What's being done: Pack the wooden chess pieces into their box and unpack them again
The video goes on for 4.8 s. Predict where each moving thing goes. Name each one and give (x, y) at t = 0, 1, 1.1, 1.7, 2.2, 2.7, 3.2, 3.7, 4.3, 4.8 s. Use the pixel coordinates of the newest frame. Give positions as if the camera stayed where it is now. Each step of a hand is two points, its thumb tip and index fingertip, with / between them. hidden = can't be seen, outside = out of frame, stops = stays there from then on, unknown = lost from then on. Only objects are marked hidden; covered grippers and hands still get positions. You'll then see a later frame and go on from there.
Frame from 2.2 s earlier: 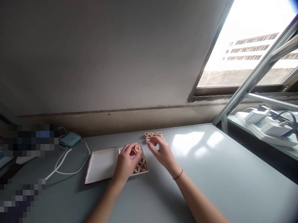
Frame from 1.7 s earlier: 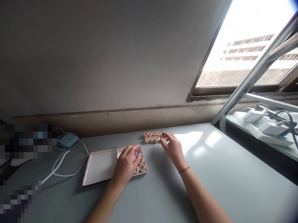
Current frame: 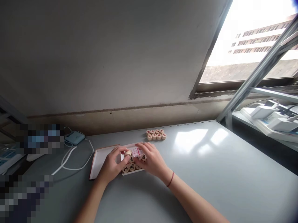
round wooden piece, black character: (143, 157) (150, 144) hidden hidden hidden hidden hidden hidden hidden hidden
round wooden piece, black character: (128, 154) (135, 154) (139, 148) (151, 142) stops
round wooden piece, black character: hidden hidden hidden hidden hidden hidden (126, 148) (133, 153) (155, 142) (155, 141)
left hand: (128, 156)/(129, 154) (133, 156)/(135, 149) (133, 156)/(133, 147) (128, 154)/(130, 148) (128, 154)/(131, 151) (132, 156)/(133, 157) (127, 149)/(126, 146) (134, 155)/(134, 149) (133, 156)/(135, 149) (133, 156)/(136, 151)
right hand: (136, 155)/(135, 148) (135, 155)/(135, 154) (141, 150)/(140, 149) (153, 145)/(151, 143) (151, 143)/(151, 142) (142, 148)/(141, 151) (152, 144)/(151, 144) (141, 151)/(142, 150) (159, 144)/(158, 144) (158, 145)/(157, 144)

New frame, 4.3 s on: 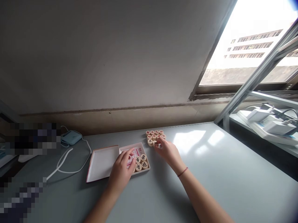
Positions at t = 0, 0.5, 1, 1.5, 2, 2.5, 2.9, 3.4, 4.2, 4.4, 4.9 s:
round wooden piece, black character: (137, 159) (137, 159) (137, 159) (137, 159) (137, 159) (141, 156) (145, 153) (162, 145) hidden hidden hidden
round wooden piece, black character: hidden hidden hidden hidden hidden hidden (140, 153) (136, 149) (163, 143) (162, 141) (162, 140)
left hand: (133, 158)/(135, 150) (133, 158)/(136, 153) (149, 145)/(148, 141) (152, 143)/(150, 140) (133, 148)/(134, 153) (137, 157)/(137, 161) (141, 150)/(140, 150) (139, 152)/(136, 146) (142, 158)/(142, 147) (141, 158)/(142, 148) (140, 156)/(142, 152)
right hand: (159, 146)/(158, 145) (158, 147)/(157, 145) (160, 146)/(158, 144) (160, 145)/(158, 144) (147, 147)/(147, 151) (144, 153)/(146, 161) (144, 154)/(141, 149) (162, 145)/(161, 142) (165, 145)/(164, 145) (165, 145)/(162, 142) (161, 143)/(159, 141)

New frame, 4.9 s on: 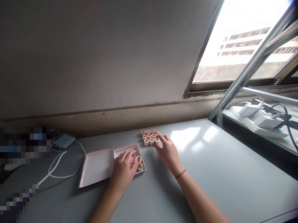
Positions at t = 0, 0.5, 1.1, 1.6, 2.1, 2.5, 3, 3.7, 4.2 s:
round wooden piece, black character: (139, 159) (152, 150) (166, 139) (162, 142) hidden hidden hidden hidden hidden
round wooden piece, black character: hidden hidden (129, 148) (139, 156) (164, 141) (163, 140) stops
round wooden piece, black character: hidden hidden hidden hidden hidden hidden hidden (134, 157) (149, 149)
left hand: (135, 157)/(137, 152) (138, 157)/(138, 157) (130, 150)/(128, 146) (138, 158)/(140, 152) (138, 159)/(139, 151) (137, 159)/(139, 152) (119, 165)/(122, 172) (130, 156)/(129, 155) (128, 151)/(126, 147)
right hand: (157, 143)/(154, 140) (146, 152)/(142, 152) (166, 141)/(163, 138) (140, 157)/(140, 156) (164, 142)/(163, 140) (164, 143)/(161, 140) (138, 154)/(139, 162) (133, 164)/(132, 157) (150, 151)/(149, 149)

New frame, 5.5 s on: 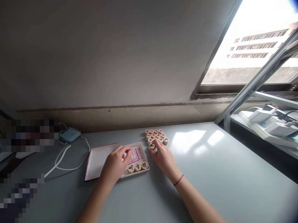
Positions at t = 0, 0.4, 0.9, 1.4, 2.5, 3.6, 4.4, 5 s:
round wooden piece, black character: (131, 168) (131, 168) (133, 156) (159, 145) hidden hidden hidden hidden
round wooden piece, black character: hidden hidden hidden (128, 146) (159, 146) stops
round wooden piece, black character: (138, 167) (138, 167) (138, 167) (138, 167) hidden hidden (143, 152) (163, 147)
left hand: (129, 152)/(132, 153) (131, 166)/(131, 171) (133, 157)/(133, 157) (131, 148)/(130, 144) (140, 158)/(143, 157) (140, 165)/(137, 170) (141, 151)/(141, 150) (140, 154)/(138, 146)
right hand: (155, 149)/(152, 146) (140, 155)/(143, 163) (139, 158)/(137, 151) (160, 150)/(157, 148) (161, 149)/(159, 148) (143, 155)/(143, 156) (146, 154)/(141, 151) (163, 146)/(162, 149)

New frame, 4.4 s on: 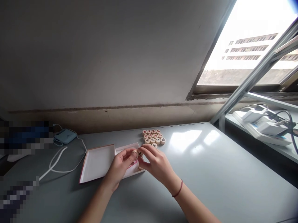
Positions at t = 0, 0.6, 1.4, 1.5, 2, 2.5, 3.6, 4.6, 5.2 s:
round wooden piece, black character: (140, 153) (160, 147) hidden hidden hidden hidden hidden hidden hidden
round wooden piece, black character: (135, 154) (133, 152) (161, 145) stops
round wooden piece, black character: (142, 165) (142, 165) (142, 165) (142, 165) (142, 165) (142, 168) (141, 157) (166, 148) hidden
round wooden piece, black character: hidden hidden hidden hidden hidden hidden (136, 157) (140, 156) (168, 145)
left hand: (137, 152)/(138, 151) (137, 154)/(135, 147) (138, 160)/(142, 151) (138, 160)/(142, 150) (138, 161)/(141, 162) (143, 169)/(143, 170) (139, 156)/(139, 156) (141, 156)/(139, 152) (139, 179)/(140, 176)
right hand: (143, 155)/(138, 151) (160, 147)/(159, 149) (163, 149)/(162, 148) (163, 150)/(161, 148) (156, 149)/(154, 149) (148, 158)/(141, 156) (143, 163)/(139, 157) (143, 162)/(139, 156) (170, 147)/(171, 147)

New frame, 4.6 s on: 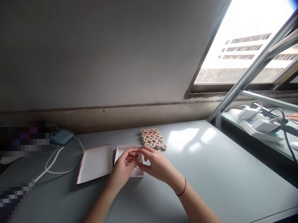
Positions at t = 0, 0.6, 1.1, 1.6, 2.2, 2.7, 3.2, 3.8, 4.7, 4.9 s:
open cardboard chess box: (114, 162) (113, 163) (113, 162) (112, 163) (113, 164) (114, 163) (116, 159) (117, 157) stops
folded red-lined plastic chessboard sheet: (128, 156) (128, 156) (128, 156) (128, 156) (123, 167) (150, 164) (158, 163) (160, 161) stops
round wooden piece, black character: (138, 155) (166, 143) (164, 144) stops
left hand: (139, 155)/(137, 152) (137, 178)/(138, 176) (139, 175)/(141, 177) (140, 178)/(138, 175) (115, 159)/(119, 154) (116, 159)/(120, 153) (116, 157)/(121, 153) (134, 178)/(131, 186) (135, 179)/(131, 189) (135, 179)/(132, 189)
right hand: (141, 161)/(136, 156) (168, 145)/(169, 146) (166, 149)/(164, 145) (146, 151)/(144, 152) (127, 159)/(125, 157) (154, 157)/(153, 157) (159, 163)/(155, 159) (141, 181)/(144, 186) stops

